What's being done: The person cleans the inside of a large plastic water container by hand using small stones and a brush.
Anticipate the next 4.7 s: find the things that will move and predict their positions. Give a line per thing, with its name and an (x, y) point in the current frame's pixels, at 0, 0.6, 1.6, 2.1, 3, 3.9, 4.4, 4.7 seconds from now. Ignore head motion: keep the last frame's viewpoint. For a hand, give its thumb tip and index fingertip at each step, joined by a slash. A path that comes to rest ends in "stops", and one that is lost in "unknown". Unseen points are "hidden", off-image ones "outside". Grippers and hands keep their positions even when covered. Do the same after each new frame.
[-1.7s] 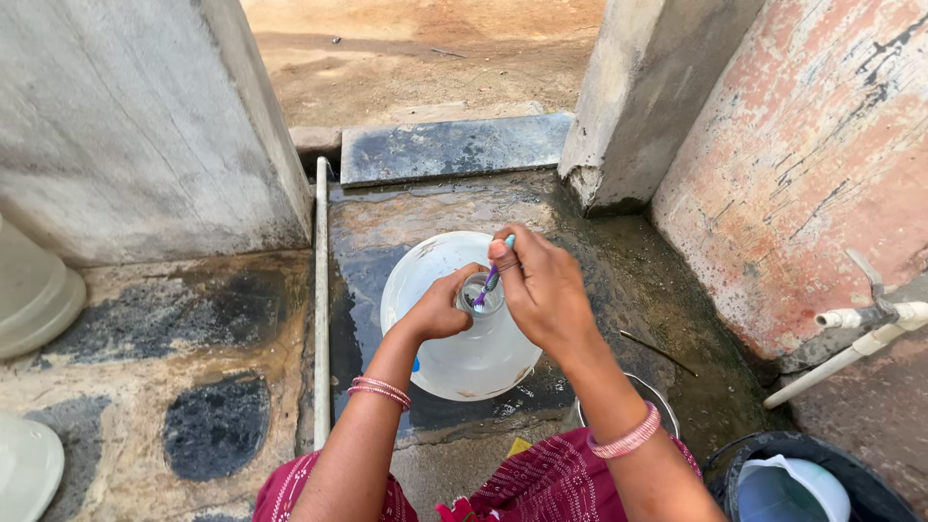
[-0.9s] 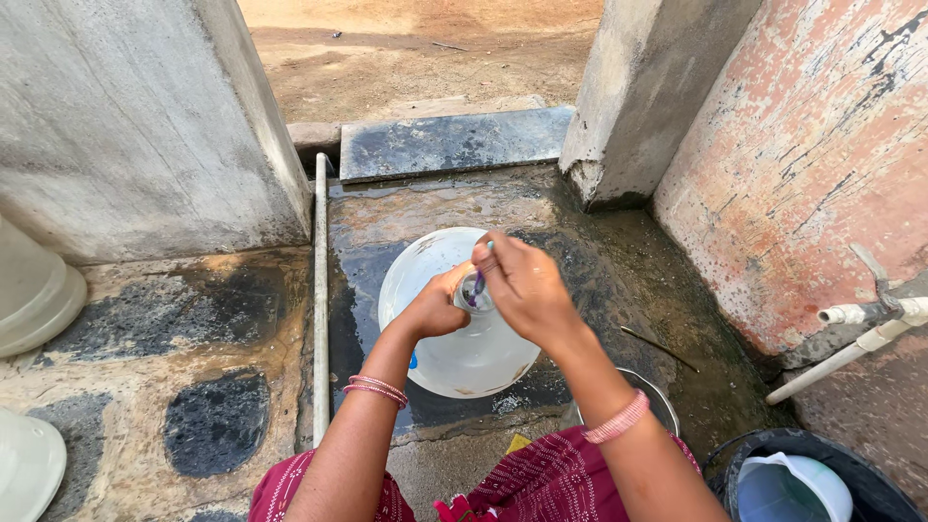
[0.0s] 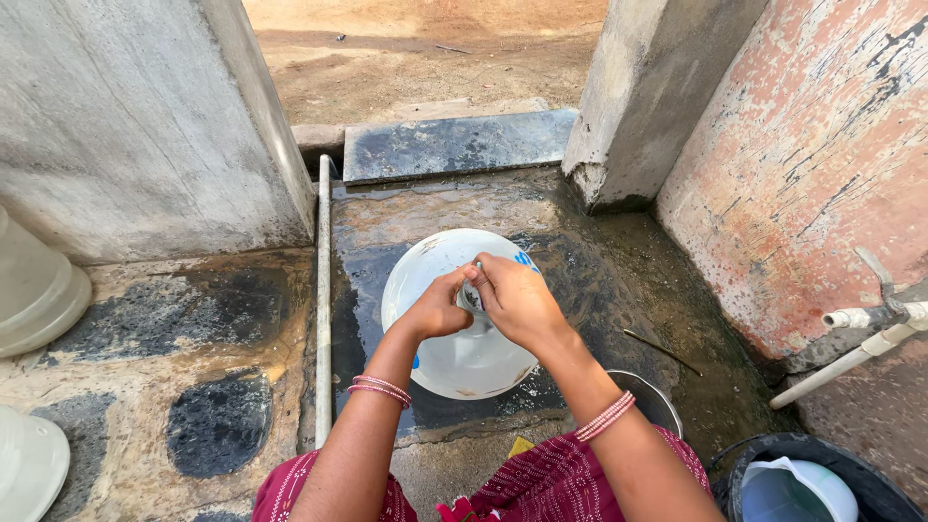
purple and teal toothbrush: (473, 281) hidden (486, 276) (493, 282) (506, 267) (484, 287) stops
left hand: (467, 317)/(486, 271) (473, 326)/(479, 298) (474, 326)/(493, 269) (485, 320)/(479, 264) (459, 323)/(481, 278) (463, 324)/(481, 266) stops
right hand: (466, 262)/(477, 268) (465, 294)/(470, 286) (482, 256)/(495, 275) (493, 257)/(499, 262) (521, 241)/(514, 257) (480, 255)/(490, 265) (478, 260)/(488, 272) (488, 259)/(494, 266)

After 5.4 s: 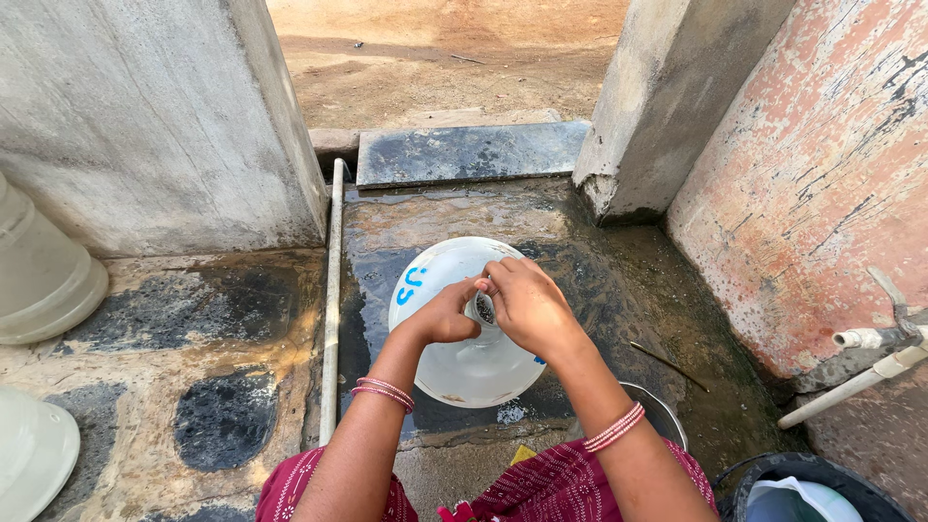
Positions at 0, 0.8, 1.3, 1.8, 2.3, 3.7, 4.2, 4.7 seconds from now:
left hand: (471, 329)/(494, 278) (464, 326)/(488, 280) (483, 334)/(499, 296) (477, 327)/(502, 286) (489, 326)/(484, 277) (476, 337)/(492, 287) (482, 338)/(493, 295) (497, 328)/(488, 276)
right hand: (483, 282)/(488, 281) (514, 251)/(500, 268) (479, 282)/(483, 287) (507, 256)/(504, 276) (509, 259)/(498, 272) (521, 255)/(518, 270) (483, 299)/(476, 284) (522, 248)/(508, 267)

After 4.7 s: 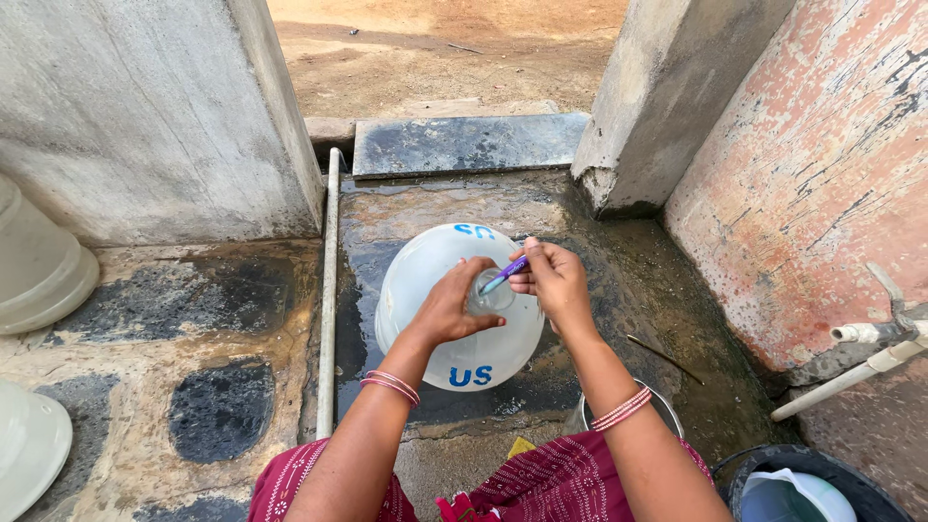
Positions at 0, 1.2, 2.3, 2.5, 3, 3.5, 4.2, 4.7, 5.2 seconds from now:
purple and teal toothbrush: (512, 268) (491, 290) (490, 293) (501, 282) (494, 292) (492, 295) (493, 289) (484, 295) (484, 293)
left hand: (499, 323)/(491, 270) (475, 335)/(494, 270) (468, 330)/(489, 271) (480, 322)/(479, 262) (482, 332)/(492, 274) (483, 329)/(485, 271) (498, 312)/(486, 266) (477, 331)/(481, 272) (478, 331)/(480, 275)
right hand: (527, 242)/(512, 261) (488, 263)/(492, 271) (490, 274)/(492, 277) (506, 261)/(509, 270) (490, 271)/(498, 279) (487, 264)/(496, 270) (489, 265)/(497, 275) (473, 270)/(485, 276) (476, 265)/(486, 273)

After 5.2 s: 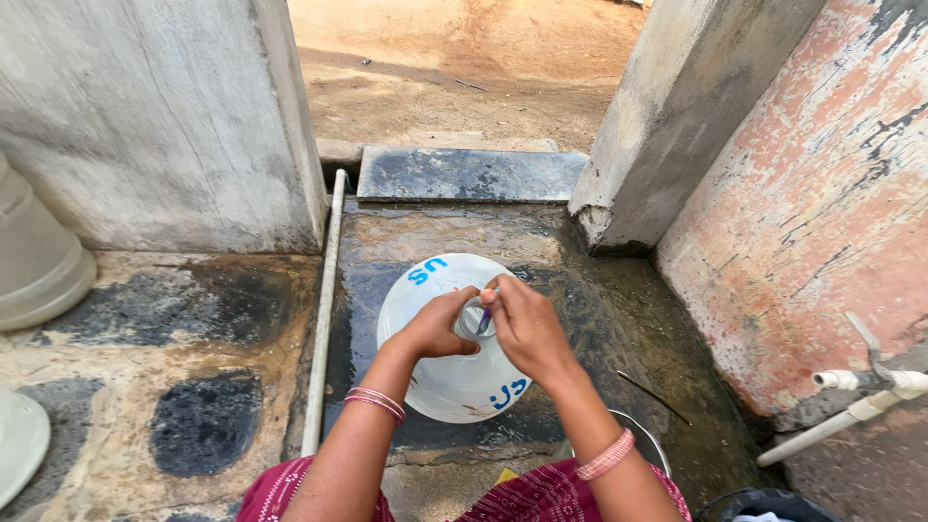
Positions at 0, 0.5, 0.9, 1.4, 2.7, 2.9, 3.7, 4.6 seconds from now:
purple and teal toothbrush: (486, 315) (492, 313) (487, 316) (488, 316) (522, 301) (502, 304) (516, 293) (504, 302)
left hand: (476, 352)/(480, 297) (480, 352)/(485, 293) (494, 330)/(481, 287) (483, 357)/(496, 298) (483, 363)/(501, 305) (484, 358)/(497, 303) (501, 334)/(491, 290) (501, 342)/(499, 293)
right hand: (480, 287)/(489, 295) (490, 284)/(497, 288) (486, 292)/(492, 294) (491, 284)/(499, 288) (537, 271)/(535, 284) (514, 274)/(516, 285) (522, 266)/(524, 279) (507, 275)/(511, 281)

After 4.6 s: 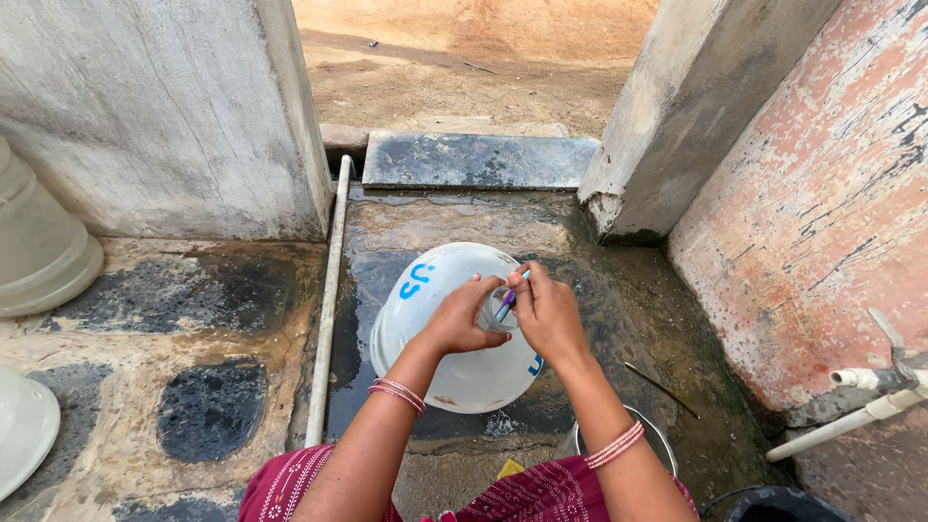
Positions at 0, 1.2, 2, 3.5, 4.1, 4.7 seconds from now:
purple and teal toothbrush: (509, 299) (532, 299) (508, 306) (509, 307) (517, 306) (535, 304)
left hand: (505, 338)/(504, 289) (504, 328)/(491, 281) (485, 342)/(496, 288) (508, 339)/(505, 285) (488, 355)/(500, 298) (507, 342)/(501, 289)
right hand: (513, 271)/(517, 277) (543, 281)/(543, 288) (507, 283)/(510, 288) (506, 285)/(513, 289) (526, 291)/(524, 286) (548, 279)/(548, 288)

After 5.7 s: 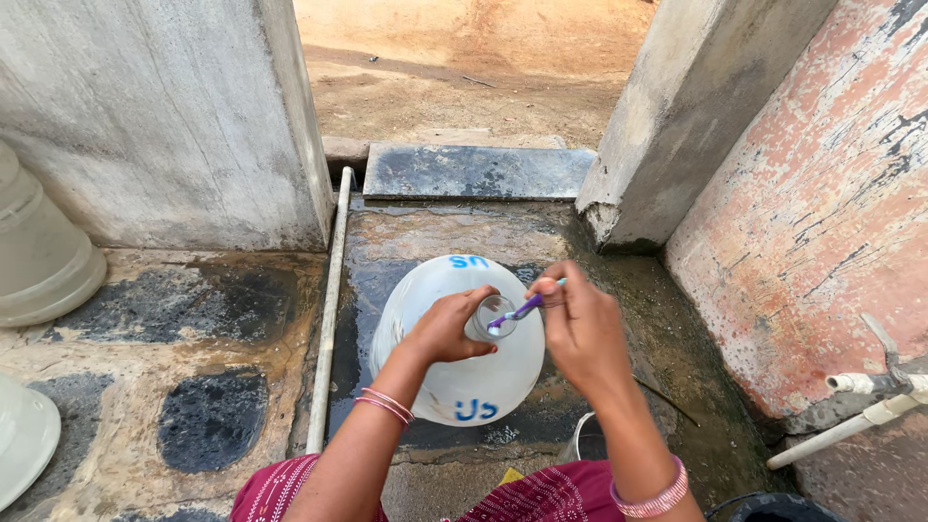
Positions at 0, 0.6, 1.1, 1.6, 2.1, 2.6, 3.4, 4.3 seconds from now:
purple and teal toothbrush: (528, 304) (538, 303) (532, 308) (538, 311) (535, 310) (550, 299) (514, 332) (512, 314)
left hand: (492, 351)/(496, 298) (487, 350)/(493, 297) (483, 360)/(496, 309) (497, 348)/(507, 299) (492, 367)/(510, 311) (502, 343)/(505, 293) (490, 370)/(506, 330) (500, 364)/(508, 309)
right hand: (540, 283)/(540, 294) (563, 273)/(556, 288) (544, 282)/(543, 292) (556, 289)/(553, 296) (550, 279)/(548, 288) (567, 274)/(563, 286) (510, 316)/(515, 315) (532, 282)/(520, 297)

